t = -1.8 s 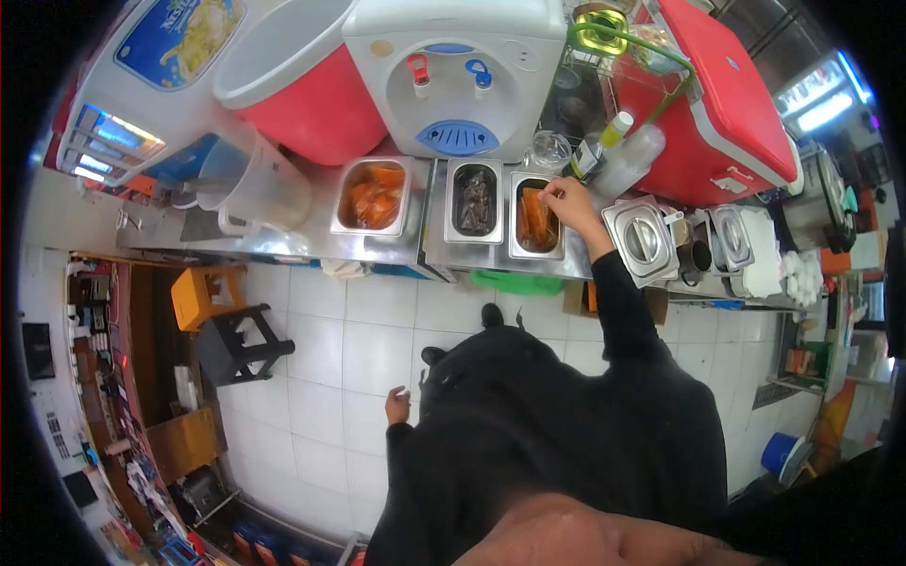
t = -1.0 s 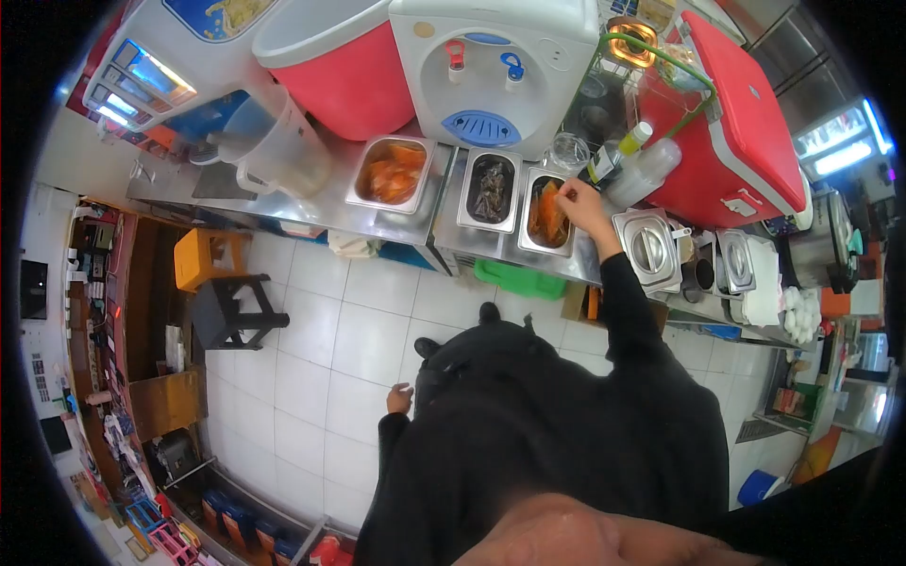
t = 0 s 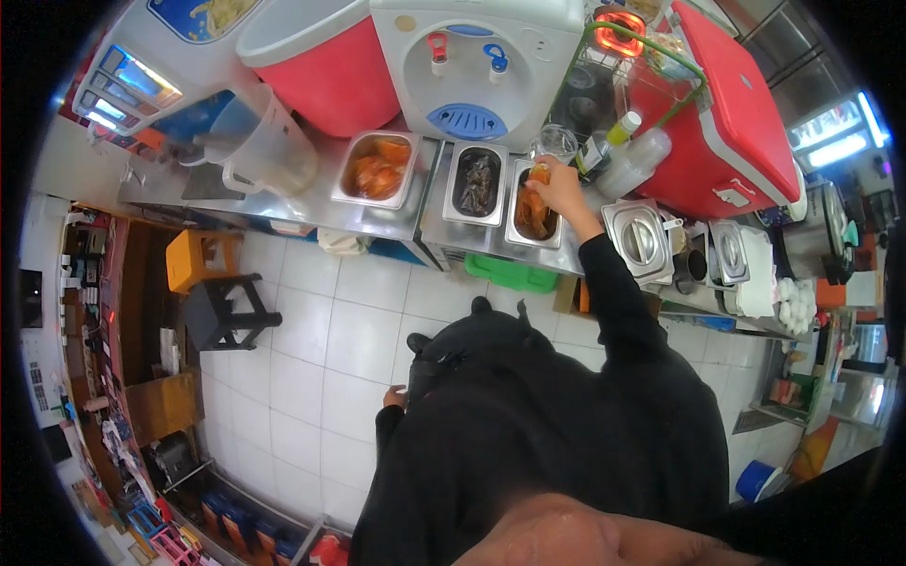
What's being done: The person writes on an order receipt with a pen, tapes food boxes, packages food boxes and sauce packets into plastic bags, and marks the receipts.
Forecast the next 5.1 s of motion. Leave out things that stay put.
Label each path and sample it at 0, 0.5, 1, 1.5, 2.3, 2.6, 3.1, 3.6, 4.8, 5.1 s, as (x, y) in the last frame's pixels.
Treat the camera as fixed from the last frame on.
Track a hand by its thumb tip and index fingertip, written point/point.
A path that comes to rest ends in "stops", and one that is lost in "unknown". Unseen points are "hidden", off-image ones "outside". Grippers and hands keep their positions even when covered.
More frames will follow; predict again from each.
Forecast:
orange sauce packet: hidden hidden hidden (544, 193) (558, 172) (549, 182) (545, 191) (223, 386) (215, 549) (203, 551)
left hand: (409, 391)/(404, 387) (410, 380)/(403, 376) (412, 378)/(407, 373) (422, 375)/(416, 371) (423, 386)/(418, 383) (423, 386)/(417, 383) (415, 395)/(409, 391) (306, 442)/(306, 433) (216, 552)/(217, 549) (205, 554)/(206, 552)
right hand: (536, 183)/(541, 160) (539, 175)/(542, 172) (544, 188)/(543, 181) (554, 181)/(555, 176) (569, 183)/(568, 163) (561, 176)/(555, 169) (557, 181)/(559, 176) (230, 382)/(232, 373) (209, 540)/(212, 540) (200, 518)/(207, 514)

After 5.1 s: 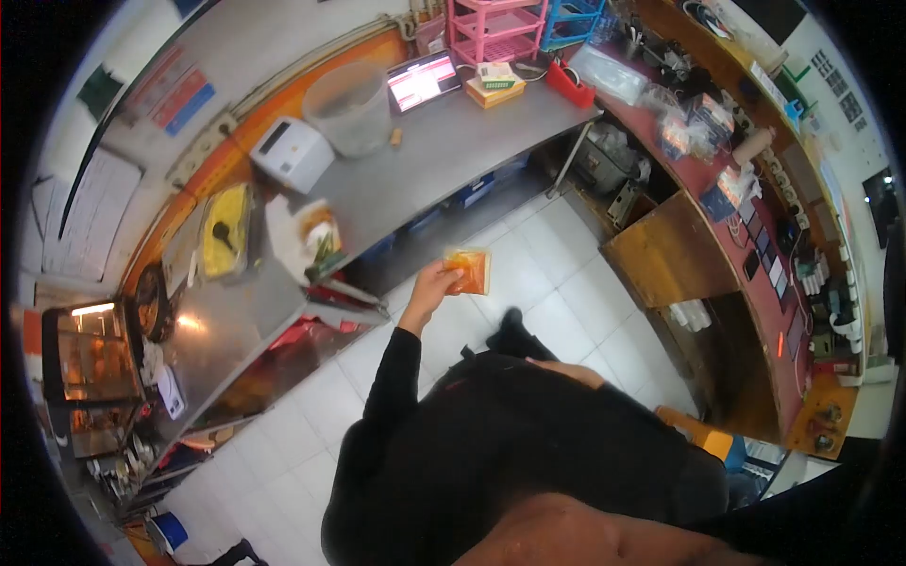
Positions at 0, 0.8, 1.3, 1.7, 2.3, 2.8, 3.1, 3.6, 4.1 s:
orange sauce packet: (467, 272) (568, 114) (537, 99) (527, 92) hidden hidden hidden hidden hidden
small white and green box with receipt: (495, 75) (495, 75) (495, 75) (495, 75) (495, 75) (495, 75) (488, 69) (486, 65) (501, 55)
left hand: (458, 271)/(460, 268) (492, 146)/(484, 161) (497, 83)/(502, 88) (495, 78)/(501, 81) (490, 82)/(491, 89) (465, 87)/(461, 93) (472, 72)/(460, 73) (466, 87)/(451, 84) (489, 41)/(469, 44)
right hand: (528, 365)/(521, 362) (571, 113)/(570, 114) (544, 96)/(539, 99) (533, 91)/(528, 92) (515, 78)/(510, 81) (565, 130)/(564, 130) (512, 61)/(513, 68) (507, 63)/(513, 57) (522, 50)/(514, 60)

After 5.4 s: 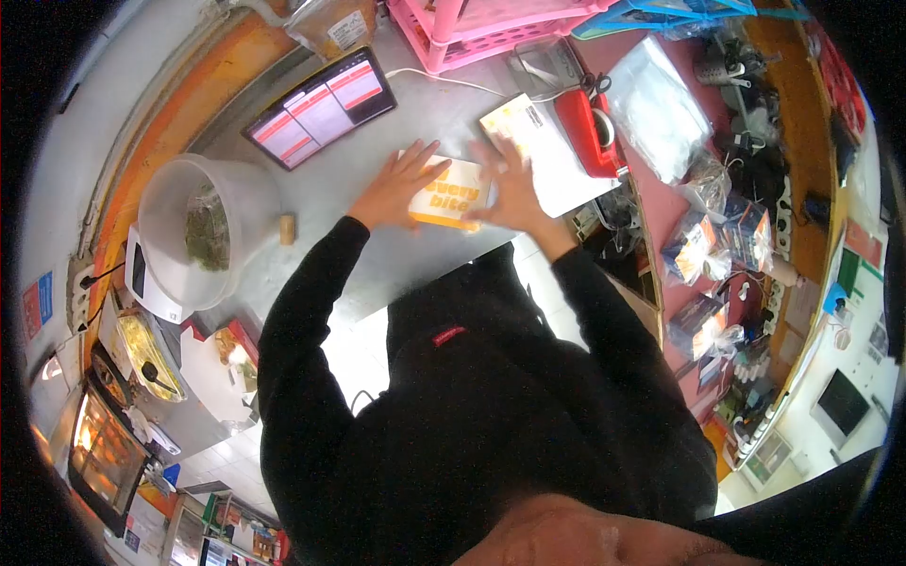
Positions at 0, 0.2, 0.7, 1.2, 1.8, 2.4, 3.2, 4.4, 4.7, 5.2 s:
large white and yellow food box: (447, 192) (436, 186) (438, 191) (443, 188) (438, 193) (430, 194) (453, 186) (488, 160) (466, 202) (476, 197)
left hand: (414, 226)/(448, 165) (413, 214)/(449, 178) (422, 195)/(456, 182) (403, 142)/(400, 137) (386, 188)/(394, 193) (424, 229)/(450, 202) (450, 216)/(452, 149) (512, 207)/(458, 132) (458, 231)/(458, 199) (469, 239)/(463, 157)
right hand: (468, 218)/(479, 144) (452, 221)/(441, 164) (461, 206)/(444, 171) (504, 151)/(499, 149) (484, 182)/(486, 175) (460, 226)/(437, 182) (566, 160)/(563, 148) (521, 197)/(548, 217) (503, 191)/(508, 195) (511, 166)/(536, 86)

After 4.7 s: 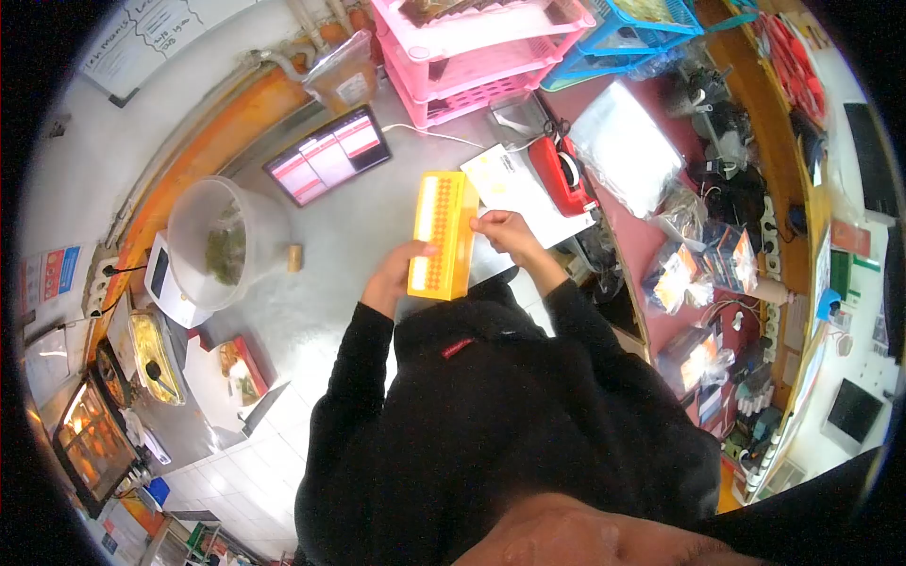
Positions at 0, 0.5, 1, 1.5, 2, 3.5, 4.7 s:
small white and green box with receipt: (491, 173) (484, 165) (478, 215) (478, 215) (478, 215) hidden hidden
clear plastic bag: hidden hidden (635, 144) (628, 151) (637, 149) (534, 204) (558, 249)
left hand: (429, 252)/(436, 232) (449, 270)/(441, 197) (405, 230)/(357, 208) (635, 177)/(638, 163) (636, 180)/(638, 138) (564, 195)/(564, 185) (439, 249)/(460, 211)
right hand: (470, 222)/(478, 228) (479, 203)/(498, 133) (624, 152)/(624, 144) (629, 172)/(629, 173) (653, 166)/(651, 165) (555, 224)/(568, 203) (674, 192)/(629, 158)

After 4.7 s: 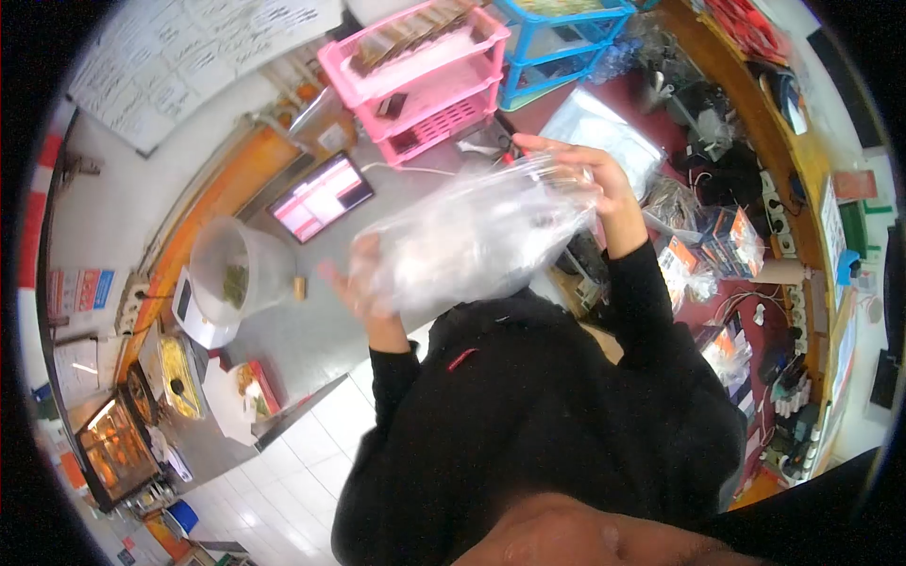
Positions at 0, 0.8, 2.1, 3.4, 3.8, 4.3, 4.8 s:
large white and yellow food box: (431, 256) (431, 256) (431, 256) (374, 292) (392, 283) stops
small white and green box with receipt: hidden hidden (434, 223) (363, 210) (363, 210) (360, 200) (384, 283)
clear plastic bag: (474, 238) (556, 177) (367, 280) (393, 286) (384, 295) (380, 295) (375, 292)
left hand: (375, 253)/(399, 223) (523, 202)/(507, 158) (383, 339)/(308, 318) (393, 332)/(346, 288) (389, 332)/(343, 291) (377, 325)/(339, 289) (328, 344)/(323, 317)
right hand: (571, 153)/(522, 137) (725, 108)/(724, 108) (417, 244)/(391, 211) (372, 320)/(351, 265) (382, 293)/(368, 272) (383, 223)/(364, 164) (421, 285)/(399, 246)

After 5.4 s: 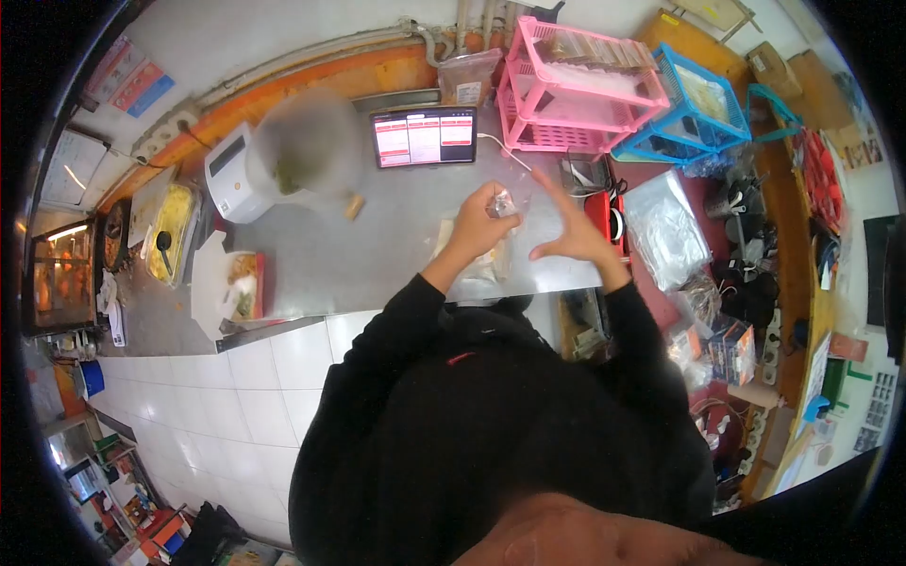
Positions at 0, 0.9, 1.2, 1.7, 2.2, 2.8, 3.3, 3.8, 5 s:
large white and yellow food box: (474, 255) (462, 224) (507, 262) (553, 160) (495, 226) (508, 228) stops
small white and green box with receipt: (480, 235) (482, 223) (571, 266) (629, 148) (503, 207) (514, 211) stops
clear plastic bag: (484, 241) (488, 245) (567, 288) (621, 172) (499, 223) (501, 216) (504, 215) (506, 234) (480, 223)
thin white cable tie: hidden hidden hidden hidden hidden hidden (582, 159) (504, 216) (480, 223)
left hand: (519, 220)/(510, 206) (508, 291)/(506, 265) (506, 223)/(551, 216) (570, 272)/(592, 282) (496, 216)/(492, 212) (492, 217)/(491, 217) (493, 219)/(489, 217) (488, 226)/(499, 218) (486, 220)/(483, 216)
right hand: (525, 246)/(529, 192) (489, 245)/(489, 212) (595, 323)/(613, 298) (668, 181)/(664, 144) (495, 210)/(493, 206) (570, 163)/(565, 162) (585, 153)/(584, 150) (516, 213)/(518, 204) (499, 221)/(496, 220)

